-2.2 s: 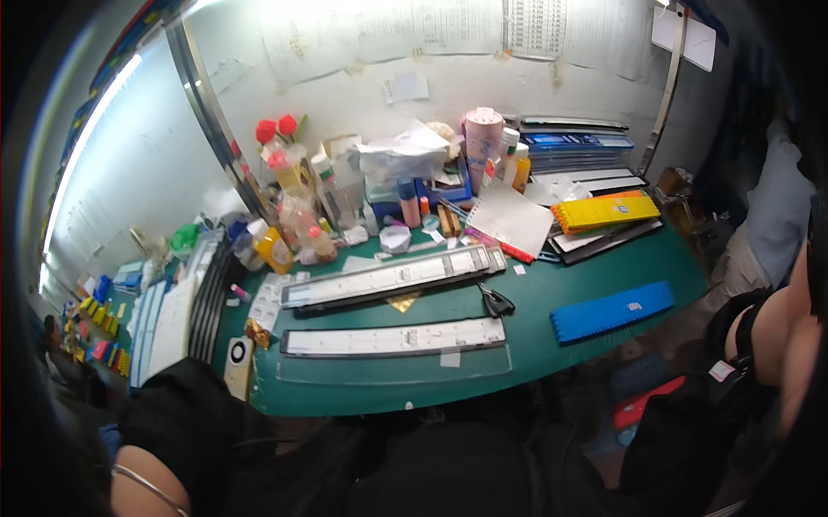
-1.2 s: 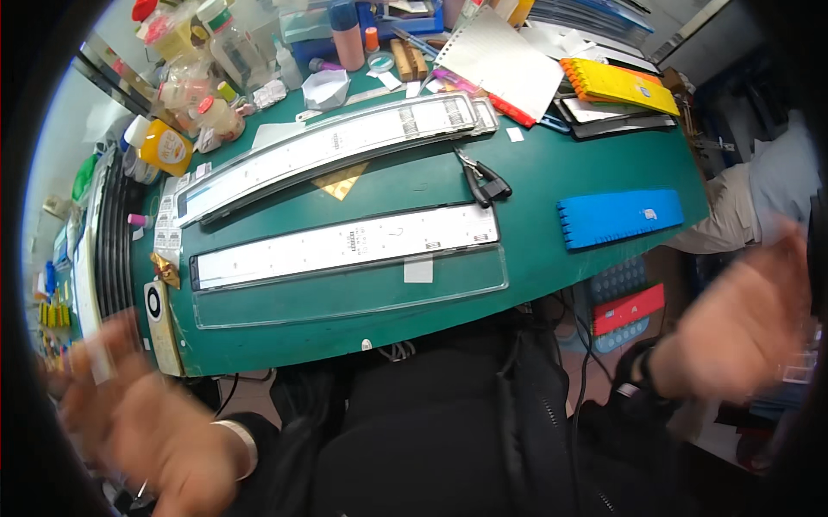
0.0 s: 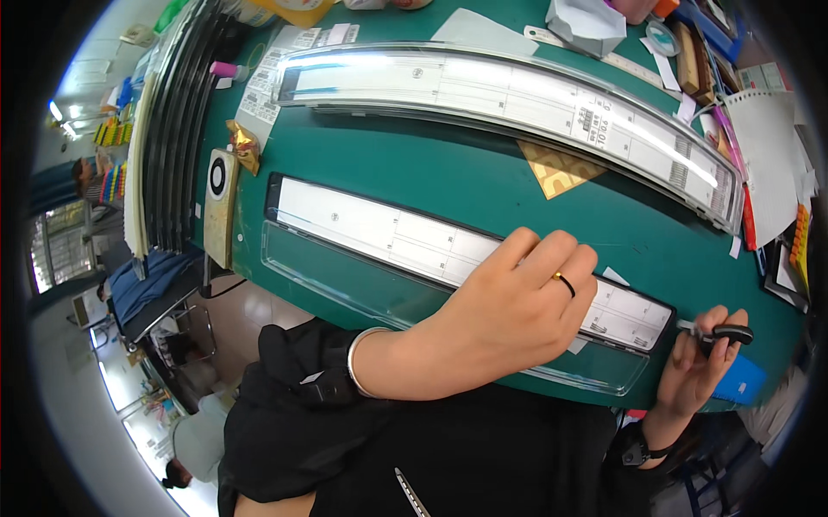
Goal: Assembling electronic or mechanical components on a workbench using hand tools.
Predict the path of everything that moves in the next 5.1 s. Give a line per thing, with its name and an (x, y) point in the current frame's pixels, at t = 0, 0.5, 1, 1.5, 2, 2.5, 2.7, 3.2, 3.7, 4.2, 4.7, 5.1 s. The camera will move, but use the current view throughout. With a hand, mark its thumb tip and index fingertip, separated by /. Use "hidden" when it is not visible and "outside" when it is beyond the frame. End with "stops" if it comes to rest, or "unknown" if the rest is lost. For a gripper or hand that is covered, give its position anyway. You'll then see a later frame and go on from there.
black-handled cutting pliers: (715, 336) (684, 350) (648, 352) (646, 352) (644, 354) (641, 353) stops
long open case with white card and clear lid: (446, 278) (474, 285) (485, 292) (478, 299) (476, 301) (473, 299) (473, 298) stops
left hand: (556, 296)/(560, 289) (566, 323)/(583, 313) (563, 319)/(580, 312) (529, 384)/(564, 322) (536, 388)/(565, 326) (530, 380)/(561, 322) (529, 378)/(561, 319) (524, 371)/(560, 318) (524, 369)/(560, 319) (522, 365)/(558, 317) stops
right hand: (725, 338)/(718, 330) (658, 354)/(712, 318) (633, 362)/(670, 358) (633, 355)/(666, 363) (647, 359)/(670, 365) (642, 354)/(666, 364) (639, 353)/(668, 364) (638, 353)/(664, 364) (637, 355)/(662, 365) (635, 355)/(664, 364) (630, 359)/(659, 372) (639, 361)/(666, 365)

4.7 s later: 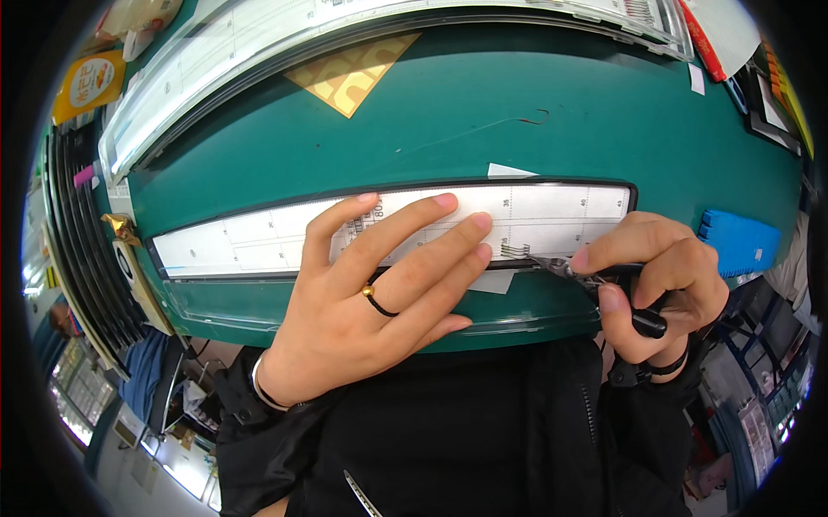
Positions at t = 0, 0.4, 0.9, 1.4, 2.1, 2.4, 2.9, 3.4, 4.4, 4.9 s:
black-handled cutting pliers: (599, 278) (603, 273) (603, 272) (605, 274) (601, 272) (612, 267) (632, 260) (632, 178) (629, 281) (634, 298)
long open case with white card and clear lid: (366, 265) (367, 263) (365, 262) (365, 263) (363, 262) (364, 261) (366, 263) (339, 270) (350, 267) (350, 270)
fishing hook with thin line: (534, 119) (534, 119) (534, 119) (534, 119) (534, 119) (534, 119) (534, 119) (534, 119) (537, 255) (539, 268)
left hand: (450, 323)/(471, 256) (451, 321)/(469, 253) (456, 325)/(483, 260) (454, 325)/(480, 260) (448, 321)/(465, 255) (446, 321)/(464, 257) (444, 322)/(468, 254) (455, 341)/(484, 274) (489, 261)/(502, 251) (498, 278)/(513, 267)
right hand: (593, 282)/(640, 295) (606, 282)/(647, 283) stops

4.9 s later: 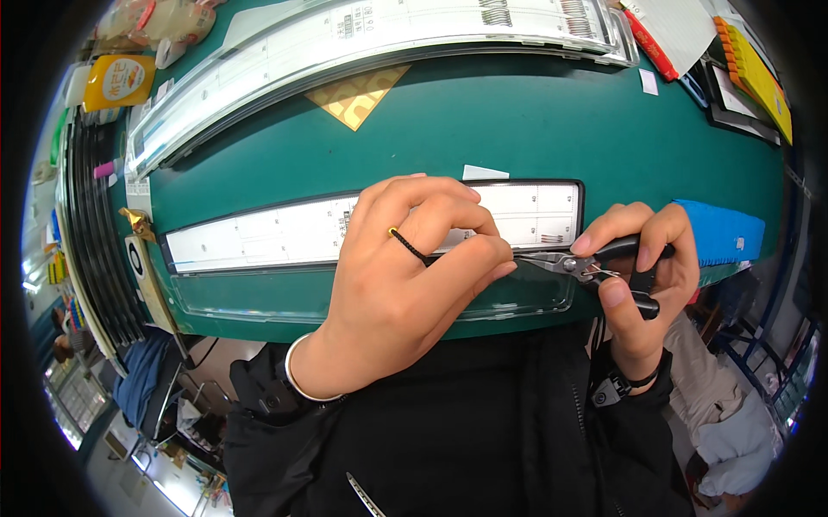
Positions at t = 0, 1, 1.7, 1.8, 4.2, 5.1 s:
black-handled cutting pliers: (603, 271) (603, 274) (628, 251) stops
long open case with white card and clear lid: (352, 256) (351, 256) (385, 251) stops
left hand: (481, 267)/(491, 251) (491, 273)/(490, 261) (510, 322)/(517, 249) (510, 322)/(518, 249) (475, 313)/(516, 253) (489, 320)/(522, 257)
right hand: (595, 280)/(643, 255) (595, 279)/(642, 259) (625, 251)/(660, 246) (627, 252)/(662, 248) (625, 261)/(661, 254) (626, 254)/(659, 251)

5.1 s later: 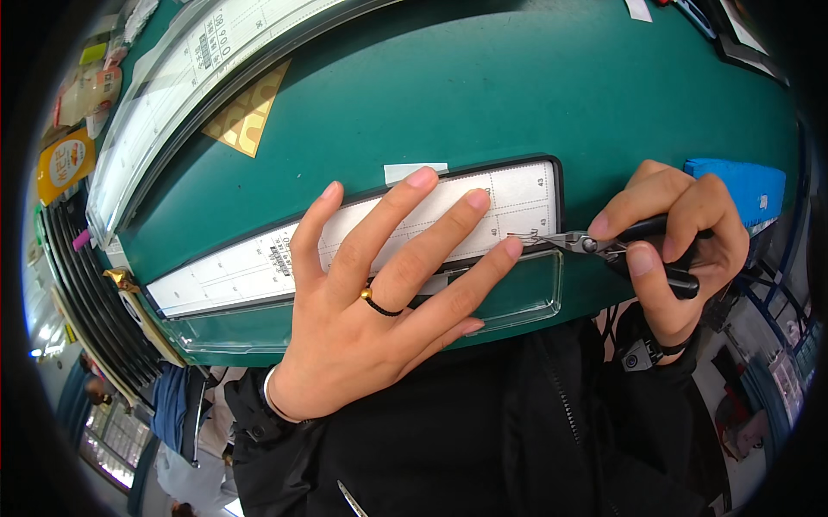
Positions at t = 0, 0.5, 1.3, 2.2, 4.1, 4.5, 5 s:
black-handled cutting pliers: (625, 251) (618, 250) (618, 247) (612, 244) (611, 247) (707, 314) (707, 255)
long open case with white card and clear lid: (331, 273) (332, 272) (330, 273) (331, 272) (327, 270) (340, 237) (331, 219)
left hand: (467, 327)/(495, 254) (457, 324)/(484, 253) (450, 316)/(482, 247) (458, 321)/(480, 242) (454, 319)/(476, 239) (410, 322)/(400, 231) (398, 297)/(385, 218)
right hand: (627, 249)/(671, 244) (621, 247)/(666, 245) (621, 249)/(672, 238) (617, 249)/(668, 238) (610, 243)/(662, 239) (706, 306)/(726, 314) (703, 227)/(718, 230)

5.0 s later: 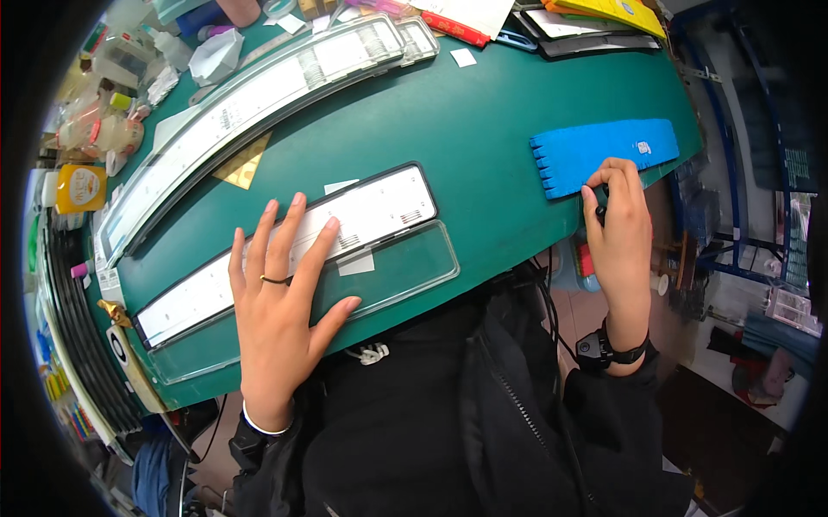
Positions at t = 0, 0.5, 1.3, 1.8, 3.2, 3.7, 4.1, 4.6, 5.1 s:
black-handled cutting pliers: (602, 207) (589, 197) hidden (658, 235) (312, 295) (311, 293) (317, 295) (322, 286) (421, 180)
long open case with white card and clear lid: (295, 268) (285, 269) (263, 283) stops
fishing hook with thin line: hidden hidden hidden (320, 364) (201, 369) (202, 369) (203, 370) (208, 379) hidden
left hand: (349, 300)/(331, 228) (349, 290)/(333, 224) (583, 451)/(606, 410) (163, 378)/(181, 369) (156, 351)/(139, 358) (159, 353)/(145, 364) (158, 353)/(146, 366) (164, 347)/(148, 363) (274, 256)/(245, 239)

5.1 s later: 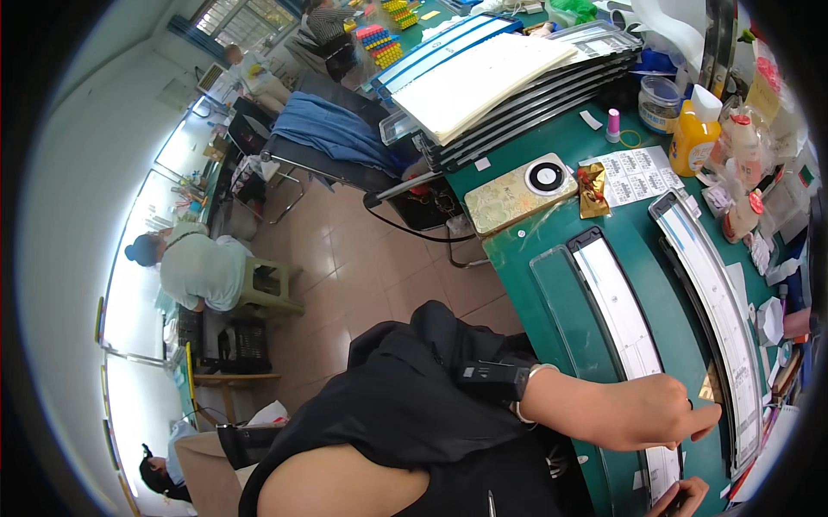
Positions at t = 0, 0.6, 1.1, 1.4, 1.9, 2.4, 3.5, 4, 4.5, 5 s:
left hand: (666, 438)/(686, 429) (670, 452)/(697, 439) (666, 466)/(686, 448) (666, 463)/(685, 447) (664, 464)/(679, 446) (663, 461)/(678, 445) (665, 459)/(680, 442) (659, 447)/(664, 440) (655, 455)/(672, 436) (663, 430)/(673, 413)
right hand: (679, 479)/(678, 482) (701, 486)/(717, 486) outside/(688, 508) (686, 497)/(685, 500) (649, 514)/(660, 516) (677, 490)/(679, 499) (681, 487)/(685, 489) (660, 491)/(677, 494) (652, 499)/(668, 507) (659, 485)/(669, 493)

